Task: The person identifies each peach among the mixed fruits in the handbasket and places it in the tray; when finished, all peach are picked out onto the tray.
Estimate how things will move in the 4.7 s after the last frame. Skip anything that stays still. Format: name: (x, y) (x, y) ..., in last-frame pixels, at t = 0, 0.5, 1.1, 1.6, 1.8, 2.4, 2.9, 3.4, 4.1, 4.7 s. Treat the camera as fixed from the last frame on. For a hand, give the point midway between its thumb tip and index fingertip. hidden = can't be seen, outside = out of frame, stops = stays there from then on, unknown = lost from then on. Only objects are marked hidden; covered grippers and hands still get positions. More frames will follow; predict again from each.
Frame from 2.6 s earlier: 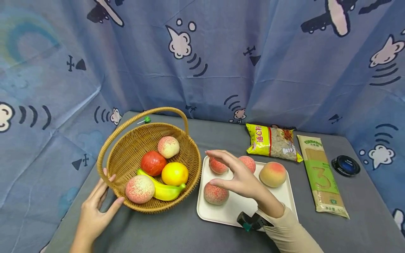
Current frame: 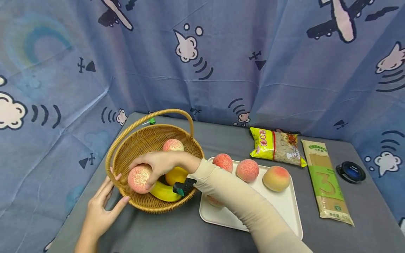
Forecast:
speckled pink peach: (141, 179) (157, 163) (212, 166) (246, 186) (252, 193) (252, 197) (252, 198) (240, 202) stops
right hand: (145, 179) (162, 161) (218, 164) (252, 185) (256, 191) (257, 196) (257, 196) (266, 192) (225, 168) (182, 140)

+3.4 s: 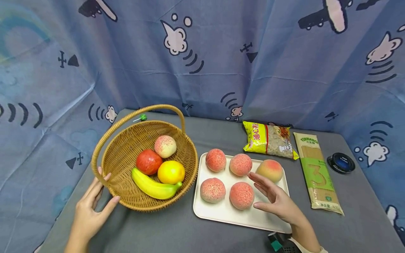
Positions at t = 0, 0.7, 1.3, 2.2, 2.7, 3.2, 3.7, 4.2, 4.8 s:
right hand: (259, 187) (217, 164) (173, 137) (161, 137) (165, 141) (166, 146) (165, 145) (163, 141) (169, 142)

